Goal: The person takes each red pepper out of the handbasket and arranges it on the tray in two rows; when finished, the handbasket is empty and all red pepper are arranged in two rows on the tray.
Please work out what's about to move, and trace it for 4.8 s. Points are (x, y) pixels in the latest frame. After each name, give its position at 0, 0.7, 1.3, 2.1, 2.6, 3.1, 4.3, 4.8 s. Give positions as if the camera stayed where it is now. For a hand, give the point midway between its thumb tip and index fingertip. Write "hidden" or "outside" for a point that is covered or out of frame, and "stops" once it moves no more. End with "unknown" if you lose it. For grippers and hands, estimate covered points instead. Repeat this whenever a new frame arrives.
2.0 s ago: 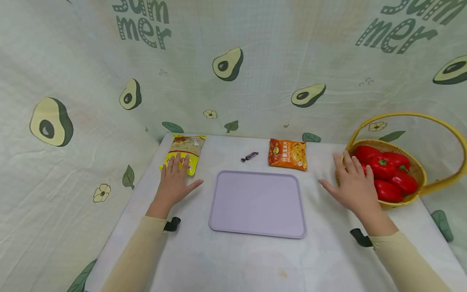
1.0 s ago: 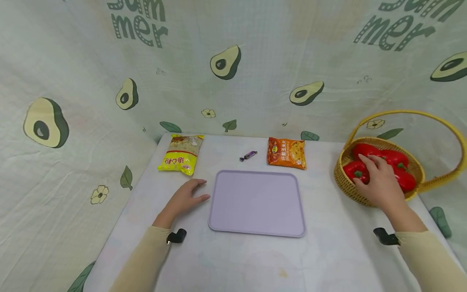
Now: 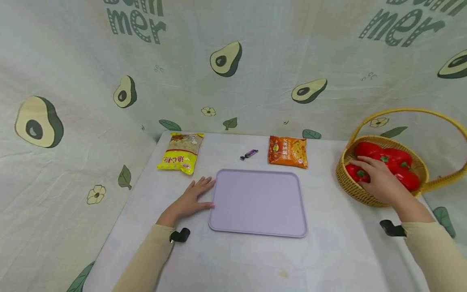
red bell pepper: (358, 172) (358, 172) (361, 169) (361, 164) (360, 163) (353, 162) (309, 173) (288, 175)
right hand: (360, 176) (359, 177) (363, 171) (362, 164) (362, 162) (355, 162) (310, 175) (288, 175)

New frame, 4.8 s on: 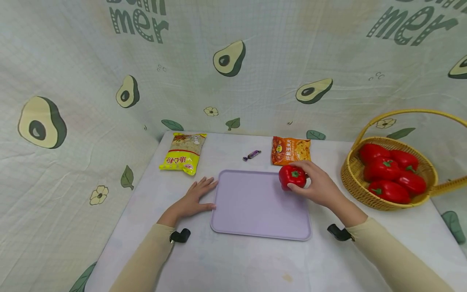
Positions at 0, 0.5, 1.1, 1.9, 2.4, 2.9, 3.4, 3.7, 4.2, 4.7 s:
red bell pepper: (293, 178) (275, 176) (257, 174) (236, 173) (232, 173) stops
right hand: (292, 177) (274, 176) (255, 174) (234, 173) (229, 173) (227, 173) (227, 173) (228, 171) (231, 171) (238, 172)

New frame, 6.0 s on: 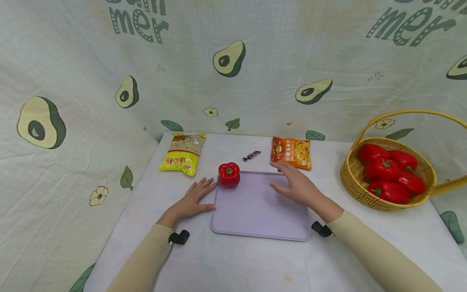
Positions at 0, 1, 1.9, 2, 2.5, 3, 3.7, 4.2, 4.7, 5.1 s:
red bell pepper: (382, 170) (382, 170) (382, 170) (382, 170) (382, 170) (381, 169) (376, 168) (374, 168) stops
right hand: (273, 175) (307, 175) (354, 167) (359, 167) (381, 163) (388, 162) (383, 165) (379, 165) stops

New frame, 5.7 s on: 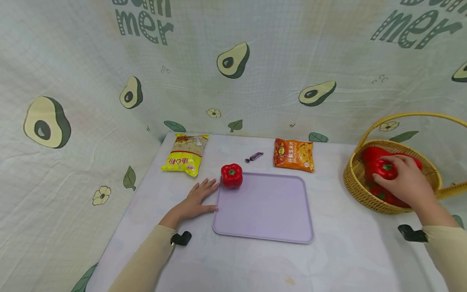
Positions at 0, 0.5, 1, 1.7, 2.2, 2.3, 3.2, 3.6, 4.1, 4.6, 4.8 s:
red bell pepper: (381, 170) (381, 168) (376, 169) (364, 171) (352, 176) (350, 176) (326, 182) (312, 183) (296, 182) (282, 181) (276, 179)
right hand: (386, 169) (385, 166) (380, 166) (365, 168) (353, 176) (352, 177) (325, 184) (311, 183) (295, 182) (280, 181) (274, 180)

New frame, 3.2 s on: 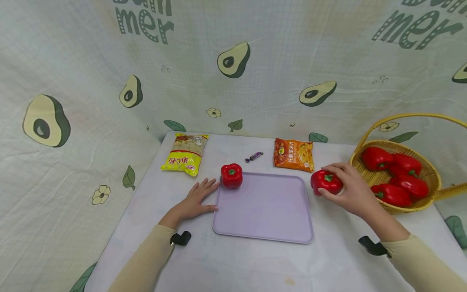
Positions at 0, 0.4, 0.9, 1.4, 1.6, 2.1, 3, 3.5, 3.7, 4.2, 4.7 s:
red bell pepper: (326, 182) (312, 183) (297, 182) (283, 181) (277, 179) (265, 176) (258, 175) stops
right hand: (326, 184) (311, 184) (295, 182) (281, 181) (274, 180) (263, 176) (256, 174) (256, 173) (255, 173) (254, 173) (259, 173)

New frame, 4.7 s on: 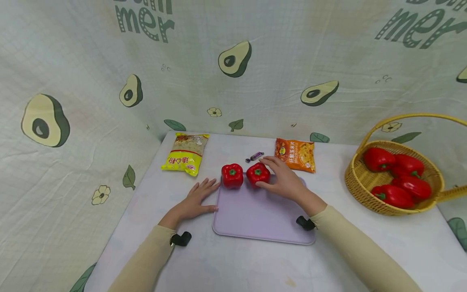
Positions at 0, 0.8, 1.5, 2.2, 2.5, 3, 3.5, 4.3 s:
red bell pepper: (393, 196) (393, 196) (393, 196) (393, 196) (393, 196) (393, 196) (393, 195) (380, 185)
right hand: (259, 174) (280, 176) (302, 181) (337, 183) (355, 185) (381, 187) (396, 192) (382, 184)

